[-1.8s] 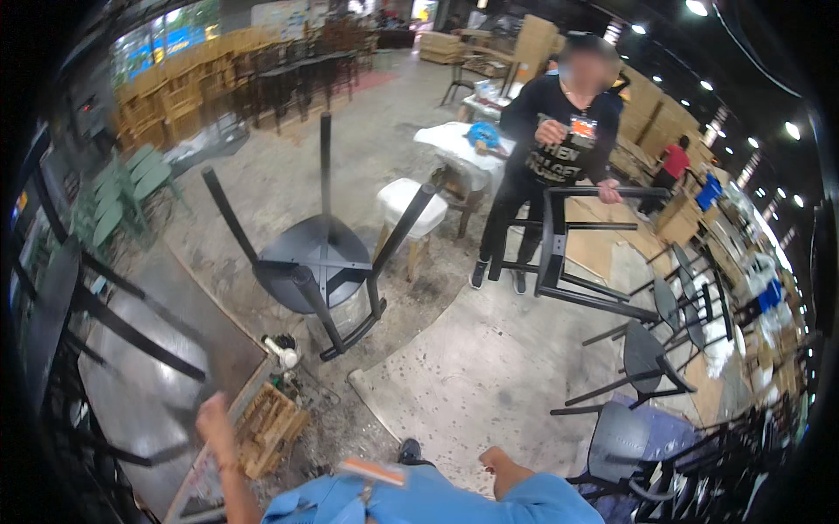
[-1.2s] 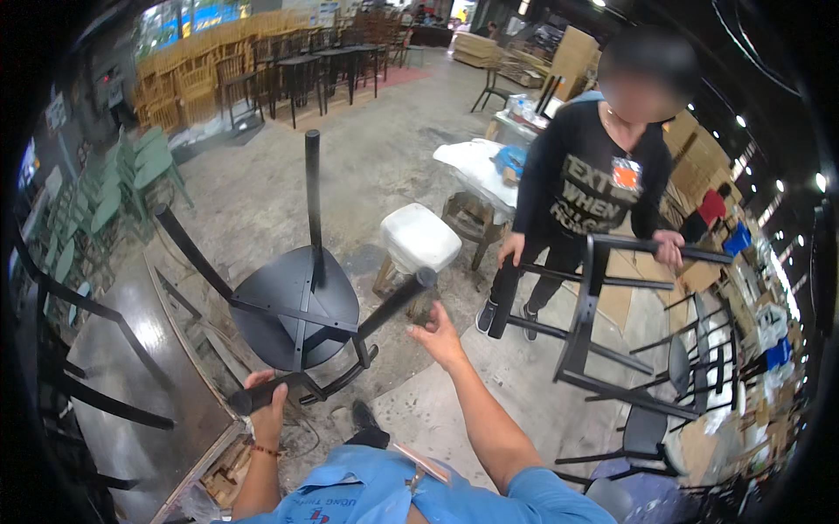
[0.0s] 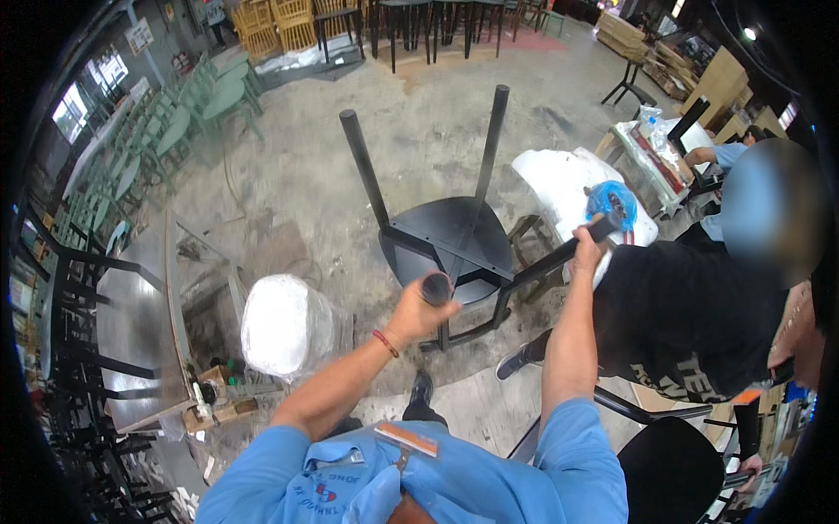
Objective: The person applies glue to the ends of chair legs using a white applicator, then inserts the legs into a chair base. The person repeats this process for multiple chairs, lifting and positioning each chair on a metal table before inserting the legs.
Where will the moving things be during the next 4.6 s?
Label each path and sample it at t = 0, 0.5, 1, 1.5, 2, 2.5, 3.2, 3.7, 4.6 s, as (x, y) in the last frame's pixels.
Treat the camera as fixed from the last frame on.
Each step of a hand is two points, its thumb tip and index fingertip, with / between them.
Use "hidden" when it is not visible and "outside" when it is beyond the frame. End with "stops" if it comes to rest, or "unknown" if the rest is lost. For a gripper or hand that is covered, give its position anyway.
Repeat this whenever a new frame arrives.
black wooden chair: (50, 321) (50, 321) (50, 321) (50, 327) (54, 325) (46, 353) hidden hidden (142, 398)
black wooden chair: (446, 249) (458, 254) (429, 257) stops
left hand: (453, 306)/(444, 294) (430, 375)/(436, 358) (217, 482)/(221, 480) (72, 416)/(76, 413) (43, 368)/(47, 366) (46, 392)/(46, 384) unknown
right hand: (571, 227)/(581, 219) (572, 296)/(581, 296) (197, 405)/(206, 400) (51, 322)/(59, 309) (58, 323)/(60, 321) (58, 355)/(60, 346) unknown

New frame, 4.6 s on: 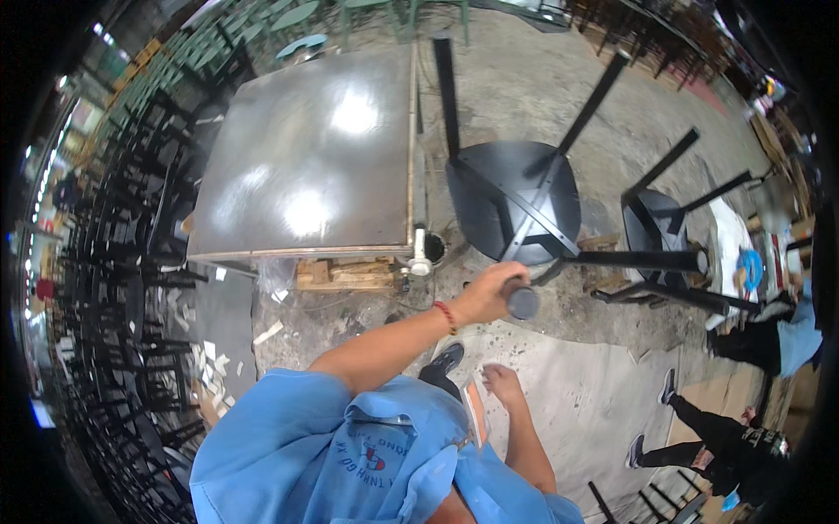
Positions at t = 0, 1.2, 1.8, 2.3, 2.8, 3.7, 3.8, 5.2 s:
black wooden chair: (514, 203) (481, 183) (465, 174) (462, 172) (464, 171) (555, 194) (566, 198) (598, 172)
white applicator tool: (419, 258) (546, 355) (592, 325) (583, 329) (581, 336) (747, 286) (745, 283) (720, 123)
left hand: (520, 301)/(527, 279) (471, 293)/(486, 264) (534, 326)/(543, 298) (533, 325)/(545, 298) (531, 326)/(545, 300) (524, 322)/(533, 300) (519, 323)/(528, 301) (518, 319)/(514, 292)
right hand: (486, 367)/(483, 364) (512, 346)/(556, 295) (552, 315)/(565, 299) (539, 325)/(561, 304) (532, 336)/(555, 307) (729, 276)/(728, 281) (723, 270)/(723, 275) (705, 133)/(707, 139)

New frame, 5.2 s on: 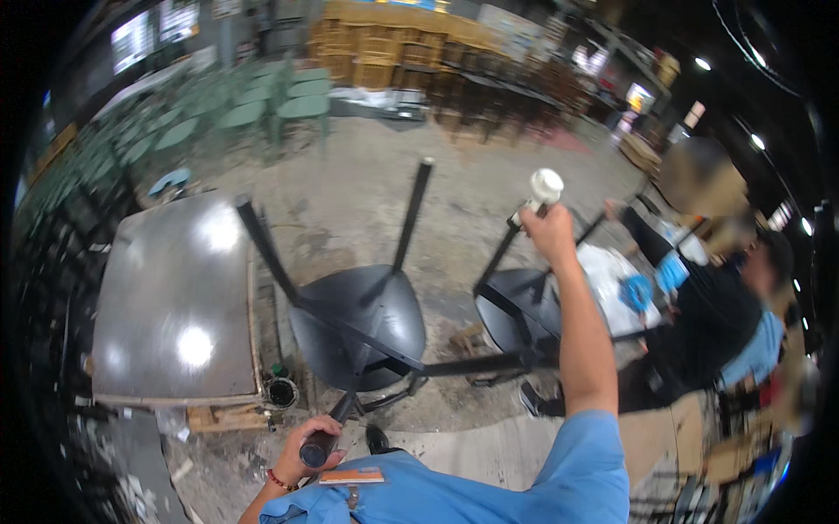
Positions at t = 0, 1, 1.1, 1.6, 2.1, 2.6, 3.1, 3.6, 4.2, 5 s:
white applicator tool: (543, 190) (443, 124) (434, 129) (444, 127) (454, 126) (408, 106) (242, 155) (238, 158) (193, 145) (298, 376)
left hand: (346, 456)/(334, 434) (349, 452)/(327, 435) (350, 454)/(327, 437) (351, 453)/(327, 435) (352, 452)/(330, 434) (352, 450)/(334, 433) (357, 445)/(340, 429) (358, 443)/(343, 427) (342, 455)/(325, 419) unknown
right hand: (522, 212)/(529, 215) (434, 142)/(441, 148) (431, 146)/(438, 152) (435, 145)/(443, 147) (447, 143)/(454, 145) (399, 127)/(407, 127) (238, 179)/(245, 169) (240, 180)/(249, 175) (205, 155)/(198, 141) (294, 382)/(301, 375)

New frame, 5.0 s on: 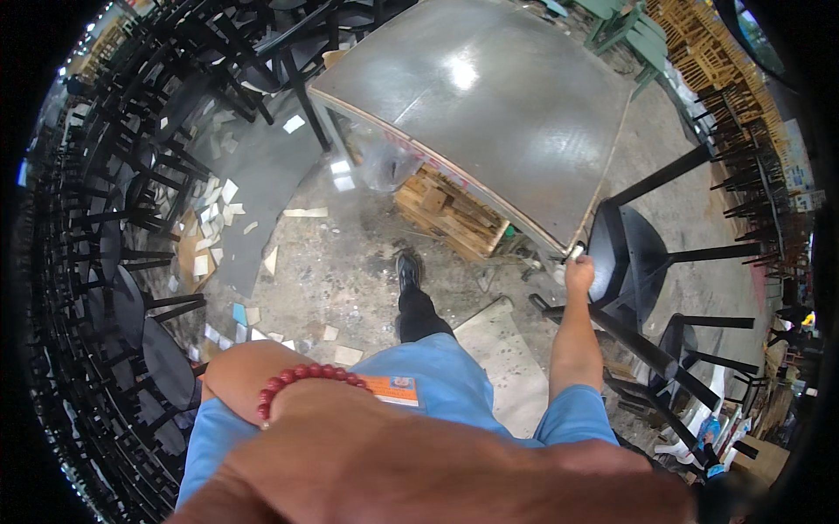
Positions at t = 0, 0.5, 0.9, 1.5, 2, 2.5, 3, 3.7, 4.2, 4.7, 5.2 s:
black wooden chair: hidden (289, 48) (289, 48) (282, 60) (277, 57) (282, 62) (283, 63) (258, 81) (208, 62) (172, 101) (279, 91)
white foam pad: hidden hidden hidden hidden hidden hidden hidden (194, 82) (117, 67) hidden (106, 49)
left hand: outside (299, 121)/(297, 119) (217, 132)/(217, 129) (208, 29)/(203, 35) (185, 28)/(181, 25) (177, 51)/(179, 54) (179, 29)/(179, 31) (186, 35)/(185, 33) unknown
right hand: (567, 257)/(575, 256) (583, 266)/(584, 271) (543, 192)/(551, 191) (245, 61)/(256, 40) (248, 59)/(253, 46) (250, 58)/(255, 47) (245, 63)/(254, 51) (230, 57)/(243, 45) outside (93, 51)/(127, 5) unknown

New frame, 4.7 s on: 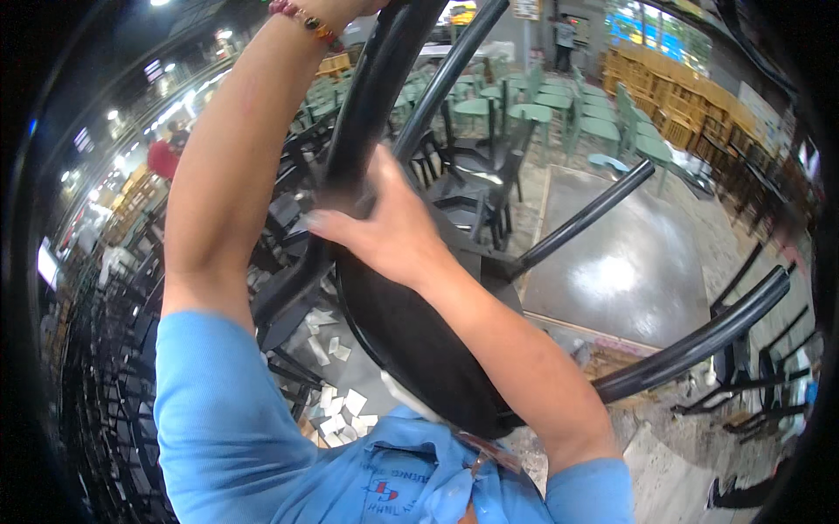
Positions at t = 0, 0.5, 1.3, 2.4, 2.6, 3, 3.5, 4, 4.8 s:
black wooden chair: (426, 334) (558, 306) (701, 239) (664, 158) (667, 160) (669, 160) (676, 157) (672, 164) (670, 162)
white foam pad: (409, 397) (681, 304) (728, 272) (728, 164) (763, 222) hidden hidden hidden hidden
left hand: outside (495, 347)/(530, 317) (764, 116)/(760, 98) (625, 134)/(619, 141) (603, 133)/(599, 142) (617, 141)/(612, 147) (622, 138)/(616, 143) (620, 136)/(614, 141) (612, 134)/(609, 141)
right hand: (328, 222)/(380, 162) (573, 108)/(573, 114) (739, 288)/(737, 259) (729, 165)/(732, 172) (756, 217)/(750, 219) (599, 312)/(597, 308) (749, 219)/(742, 224) (739, 247)/(732, 251) (678, 411)/(672, 415)

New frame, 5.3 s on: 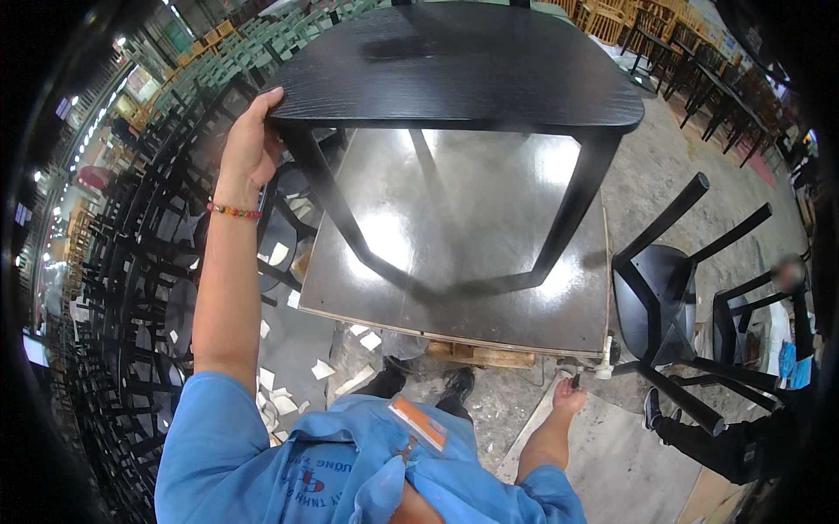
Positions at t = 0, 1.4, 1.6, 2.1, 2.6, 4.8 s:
black wooden chair: (456, 68) (528, 64) (526, 60) (502, 52) (462, 71) (481, 142)
left hand: (277, 88)/(292, 87) (346, 5)/(359, 8) (344, 6)/(358, 10) (328, 17)/(340, 20) (292, 75)/(306, 81) (415, 322)/(414, 320)
right hand: (590, 387)/(574, 377) (488, 223)/(495, 226) (490, 220)/(496, 222) (501, 224)/(508, 225) (528, 262)/(548, 253) (478, 396)/(483, 389)

